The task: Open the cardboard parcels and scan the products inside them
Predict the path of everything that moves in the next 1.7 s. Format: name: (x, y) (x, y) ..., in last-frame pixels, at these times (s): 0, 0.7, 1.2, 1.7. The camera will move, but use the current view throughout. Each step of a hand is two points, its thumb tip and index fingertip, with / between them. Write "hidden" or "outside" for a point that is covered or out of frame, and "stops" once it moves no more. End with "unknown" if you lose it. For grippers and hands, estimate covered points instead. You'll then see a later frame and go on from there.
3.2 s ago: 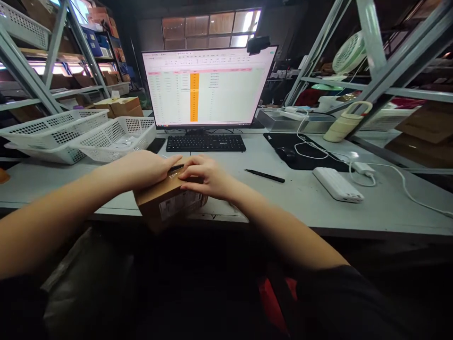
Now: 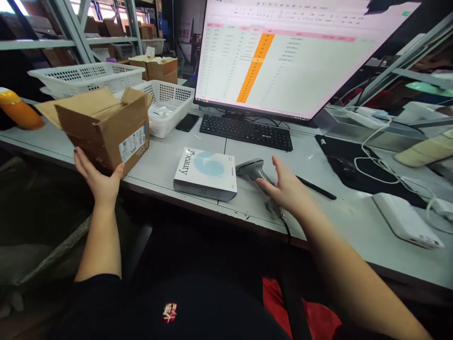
light blue product box: (206, 173) (193, 156) (189, 148) (185, 149)
grey barcode scanner: (260, 179) (260, 179) (274, 185) (294, 212)
left hand: (125, 167)/(75, 151) (182, 189)/(167, 170) (179, 175)/(181, 173) (183, 177)/(178, 172)
right hand: (258, 177)/(270, 155) (252, 180)/(267, 153) (269, 200)/(273, 170) (294, 232)/(308, 183)

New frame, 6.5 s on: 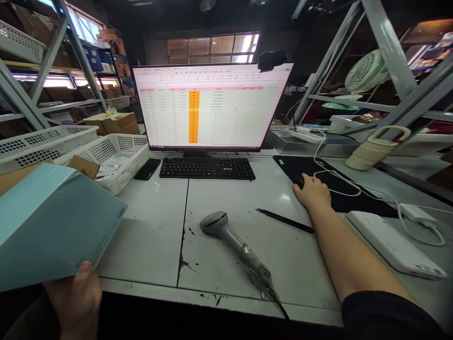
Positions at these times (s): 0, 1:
light blue product box: (57, 225) (42, 227)

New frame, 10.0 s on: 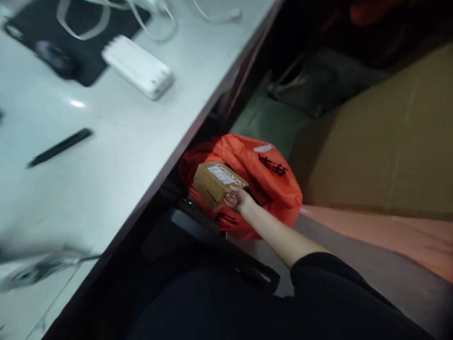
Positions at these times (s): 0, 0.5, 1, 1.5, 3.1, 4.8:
grey barcode scanner: (28, 269) (28, 269) (28, 269) (28, 269) outside hidden
taped cardboard parcel with beauty logo: (218, 185) (130, 240) hidden hidden hidden hidden

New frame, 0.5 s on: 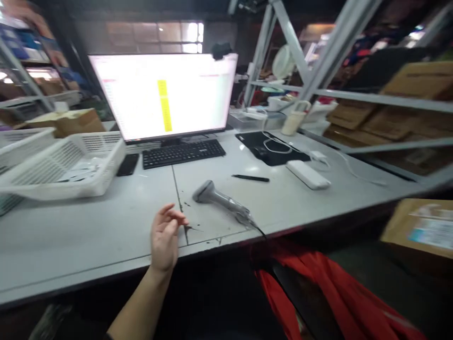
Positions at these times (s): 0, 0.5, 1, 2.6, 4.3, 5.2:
black pen-style knife: (251, 178) (251, 178) (251, 178) (251, 178) hidden (171, 218)
grey barcode scanner: (221, 200) (221, 200) (221, 200) (224, 196) (230, 215) (230, 215)
taped cardboard parcel with beauty logo: (281, 248) (196, 127) (156, 195) (140, 189) (136, 198) (154, 199)
left hand: (171, 219)/(168, 207) (178, 274)/(142, 201) (133, 206)/(130, 186) (89, 223)/(93, 198) (117, 209)/(113, 198) (146, 216)/(148, 194)

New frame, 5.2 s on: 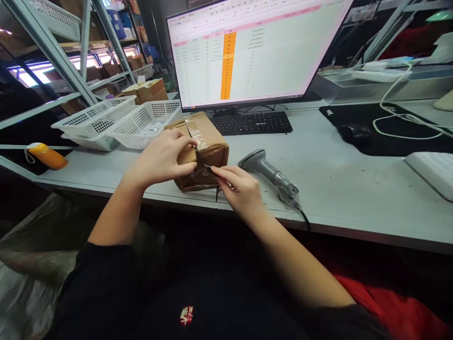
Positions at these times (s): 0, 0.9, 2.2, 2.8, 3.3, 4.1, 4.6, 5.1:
black pen-style knife: (210, 169) (201, 157) hidden (239, 153) (222, 191) (230, 139) (198, 178) (233, 168)
taped cardboard parcel with beauty logo: (200, 151) (201, 148) (198, 150) (197, 152) (192, 158) (185, 165) (186, 164) (191, 164)
left hand: (191, 162)/(196, 147) (189, 163)/(196, 150) (201, 163)/(200, 146) (178, 124)/(182, 128) (159, 152)/(159, 146) (175, 174)/(170, 153) (178, 176)/(177, 161) (172, 172)/(176, 161)
right hand: (218, 175)/(208, 169) (207, 166)/(198, 157) (216, 163)/(206, 152) (236, 158)/(231, 152) (222, 163)/(218, 175) (226, 145)/(219, 128) (201, 181)/(186, 175) (242, 169)/(228, 160)

